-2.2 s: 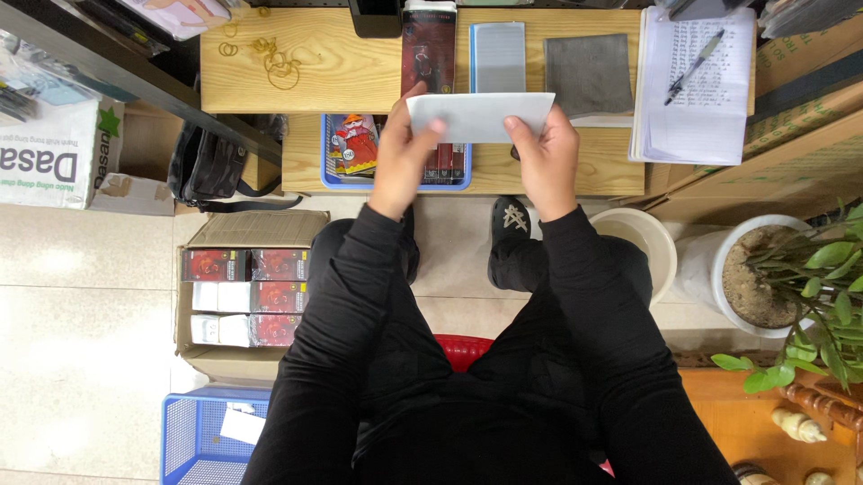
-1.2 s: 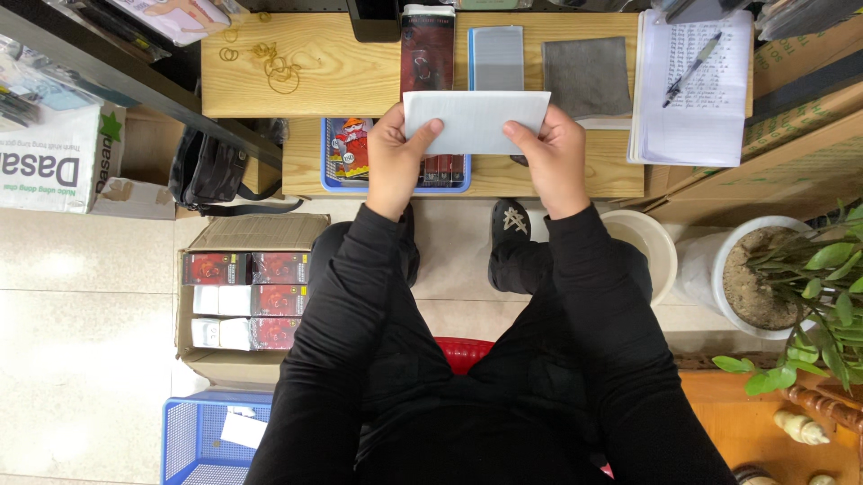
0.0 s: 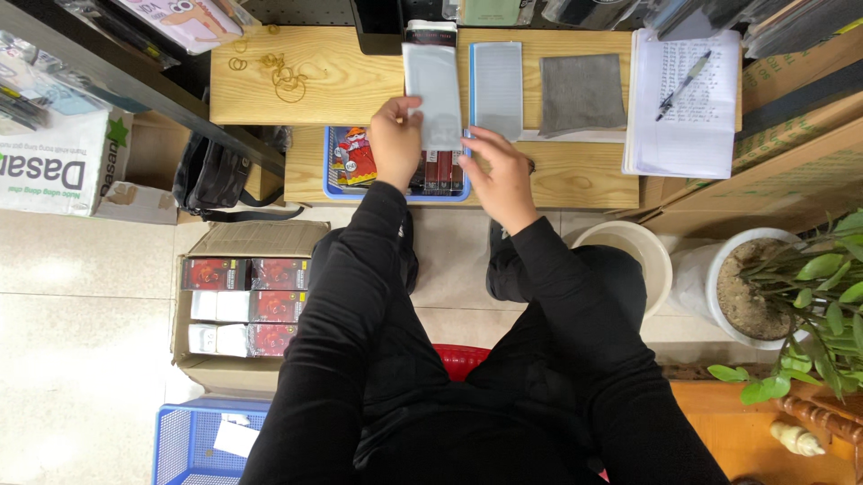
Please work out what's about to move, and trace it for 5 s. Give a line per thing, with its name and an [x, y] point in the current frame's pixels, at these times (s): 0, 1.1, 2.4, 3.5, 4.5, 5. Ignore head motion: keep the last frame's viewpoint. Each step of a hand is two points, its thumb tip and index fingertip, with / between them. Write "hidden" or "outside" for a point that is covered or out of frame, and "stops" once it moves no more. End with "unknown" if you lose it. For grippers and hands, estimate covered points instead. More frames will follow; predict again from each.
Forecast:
white sleeve with screen protector inside: [434, 97] [429, 74] stops
white protective sleeve: [498, 90] [498, 90] [475, 112] [445, 161] [525, 230] [505, 241]
black screen protector with eagle logo: hidden hidden hidden [449, 84] [558, 153] [549, 162]
left hand: [418, 120]/[419, 108] [464, 121]/[412, 86] [437, 100]/[450, 87] [415, 133]/[487, 154] [493, 192]/[561, 220] [488, 193]/[554, 220]
right hand: [465, 159]/[461, 149] [518, 142]/[515, 141] [498, 161]/[503, 166] [463, 209]/[457, 209] [622, 143]/[569, 96] [620, 124]/[570, 88]

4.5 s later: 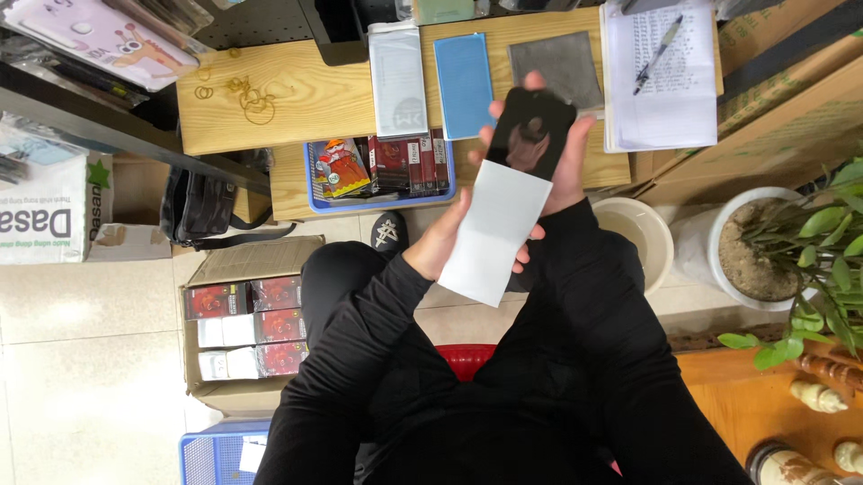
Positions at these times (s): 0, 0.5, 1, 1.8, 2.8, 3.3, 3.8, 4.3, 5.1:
white protective sleeve: [495, 233] [479, 244] [449, 274] [390, 126] [429, 143] [347, 117] [433, 137] [344, 108] [433, 135]
black screen protector with eagle logo: [526, 145] [519, 155] [455, 204] [424, 181] [445, 202] [392, 163] [445, 198] [390, 156] [443, 194]
left hand: [464, 195]/[538, 213] [460, 195]/[532, 214] [431, 179]/[481, 174] [390, 152]/[449, 147] [426, 169]/[478, 184] [344, 137]/[415, 131] [428, 164]/[462, 164] [349, 136]/[419, 128] [419, 161]/[457, 161]
right hand: [588, 128]/[529, 86] [584, 109]/[530, 78] [491, 152]/[453, 132] [439, 224]/[408, 172] [482, 179]/[467, 121] [406, 279]/[372, 238] [470, 198]/[439, 141] [399, 285]/[368, 243] [456, 208]/[425, 159]

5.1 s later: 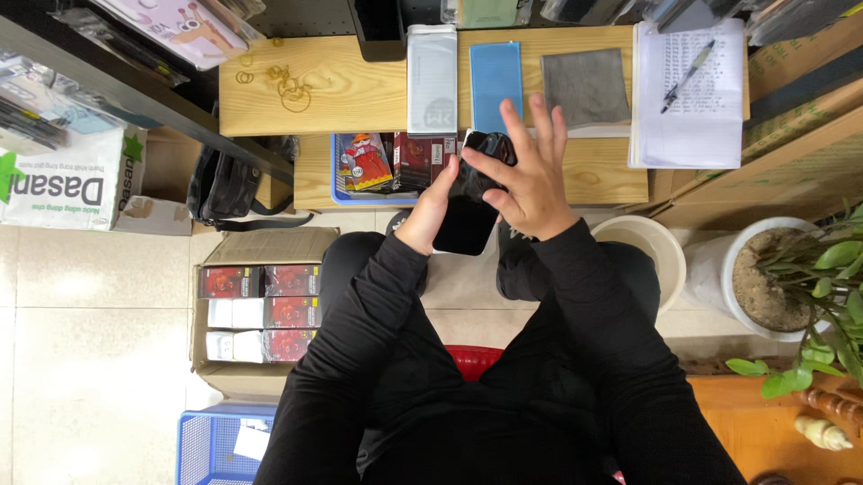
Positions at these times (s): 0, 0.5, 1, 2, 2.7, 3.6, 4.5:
white protective sleeve: [468, 136] [474, 140] [456, 135] [466, 106] [427, 207] [418, 194] [416, 201]
black screen protector with eagle logo: [472, 194] [476, 195] [472, 189] [445, 167] [399, 147] [426, 152] [419, 150]
left hand: [453, 160]/[487, 164] [461, 167]/[501, 169] [450, 163]/[487, 152] [410, 138]/[445, 138] [360, 127]/[403, 102] [379, 135]/[394, 105] [373, 126]/[398, 98]
right hand: [487, 206]/[460, 158] [506, 187]/[510, 122] [496, 183]/[490, 126] [485, 212]/[469, 146] [465, 237]/[440, 182] [457, 256]/[429, 206] [457, 257]/[433, 212]

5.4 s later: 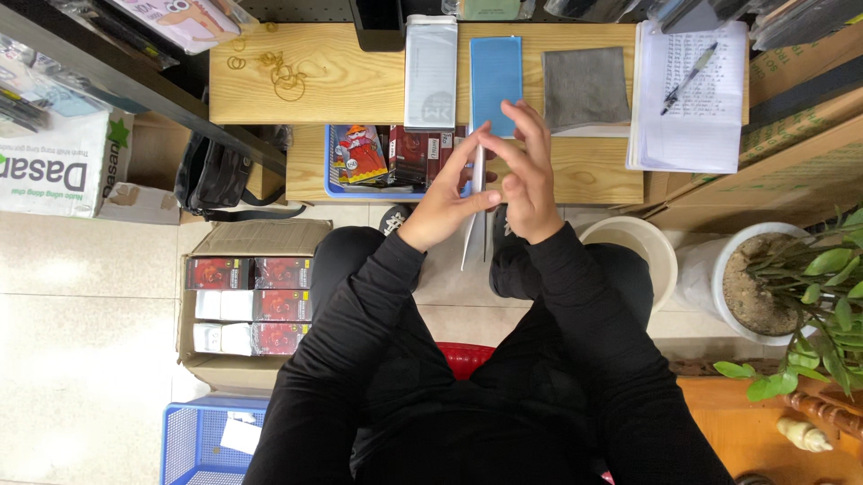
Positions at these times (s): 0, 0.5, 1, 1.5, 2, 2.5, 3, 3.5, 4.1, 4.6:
white protective sleeve: [473, 202] [464, 183] [433, 167] [450, 163] [452, 163] [452, 163] [443, 159] [464, 170] [449, 208] [446, 210]
black screen protector with eagle logo: [483, 199] [494, 187] [525, 186] [519, 184] [514, 178] [507, 177] [506, 181] [490, 174] [477, 169] [477, 173]
left hand: [503, 196]/[486, 125] [493, 193]/[475, 120] [436, 163]/[425, 103] [471, 177]/[453, 115] [473, 172]/[457, 118] [479, 161]/[469, 139] [479, 170]/[467, 150] [507, 187]/[481, 139] [450, 158]/[494, 159] [448, 158]/[497, 164]
right hand: [509, 186]/[480, 139] [511, 167]/[515, 112] [576, 154]/[517, 108] [567, 153]/[516, 112] [557, 138]/[511, 110] [549, 132]/[504, 111] [551, 143]/[500, 119] [508, 154]/[516, 112] [519, 160]/[524, 122] [517, 168]/[527, 125]

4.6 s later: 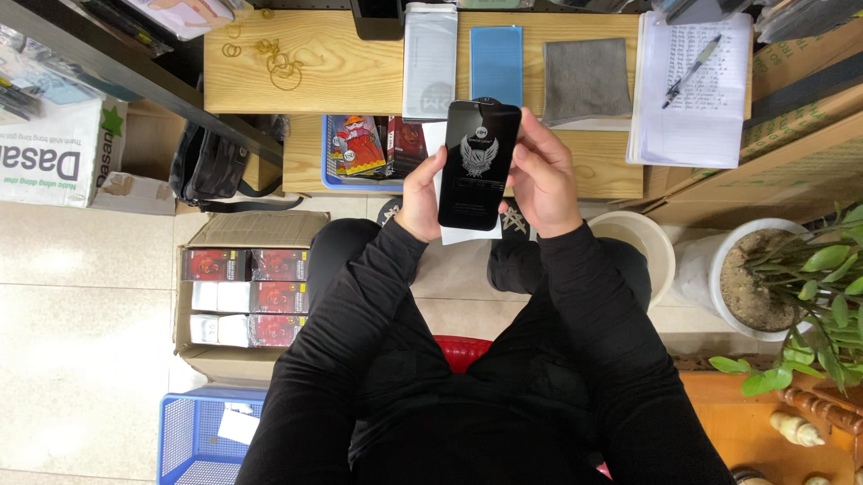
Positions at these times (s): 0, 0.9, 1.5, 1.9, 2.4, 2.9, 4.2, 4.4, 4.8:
white protective sleeve: [445, 202] [465, 242] [455, 172] [466, 161] [470, 170] [477, 216] [466, 195] [459, 173] [472, 139]
black screen protector with eagle logo: [477, 164] [481, 167] [544, 157] [573, 147] [562, 146] [575, 136] hidden hidden hidden
left hand: [447, 149]/[497, 155] [459, 146]/[506, 149] [458, 152]/[459, 166] [467, 167]/[458, 176] [475, 174]/[458, 181] [494, 220]/[488, 218] [481, 166]/[477, 162] [459, 148]/[451, 137] [433, 136]/[425, 118]
right hand: [517, 159]/[528, 115] [521, 148]/[519, 106] [584, 120]/[555, 87] [631, 106]/[573, 77] [616, 121]/[568, 81] [638, 101]/[582, 74] [484, 175]/[475, 146] [462, 190]/[464, 170] [495, 143]/[509, 135]

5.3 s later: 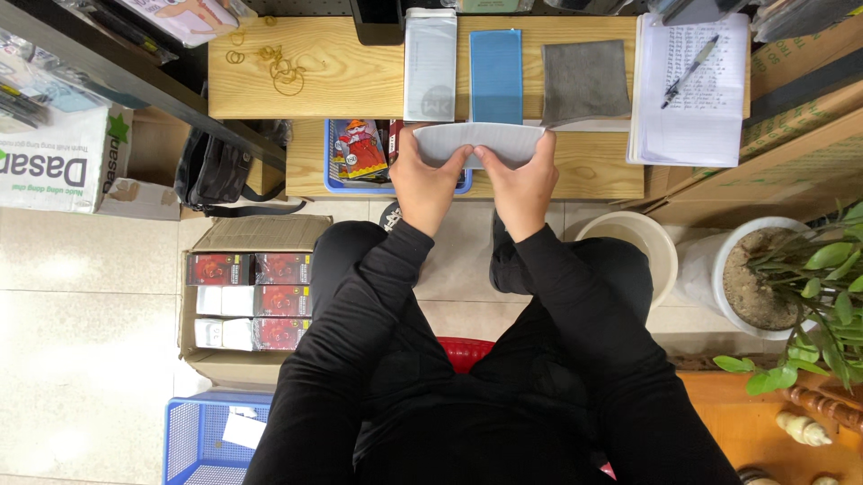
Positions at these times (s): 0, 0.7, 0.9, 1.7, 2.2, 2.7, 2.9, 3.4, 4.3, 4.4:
white protective sleeve: [479, 143] [479, 135] [470, 131] [480, 134] [482, 112] [470, 123] [474, 126] [498, 88] [434, 67] [432, 67]
left hand: [469, 155]/[430, 133] [440, 136]/[440, 118] [436, 131]/[429, 109] [473, 151]/[431, 136] [462, 122]/[439, 106] [429, 125]/[430, 114] [425, 125]/[430, 116] [415, 132]/[416, 119] [427, 98]/[428, 81] [430, 104]/[424, 80]
right hand: [480, 157]/[526, 146] [512, 144]/[521, 133] [507, 143]/[533, 109] [471, 153]/[526, 140] [499, 125]/[524, 135] [508, 131]/[512, 135] [518, 139]/[520, 142] [521, 137]/[525, 121] [486, 174]/[482, 170] [486, 176]/[484, 171]

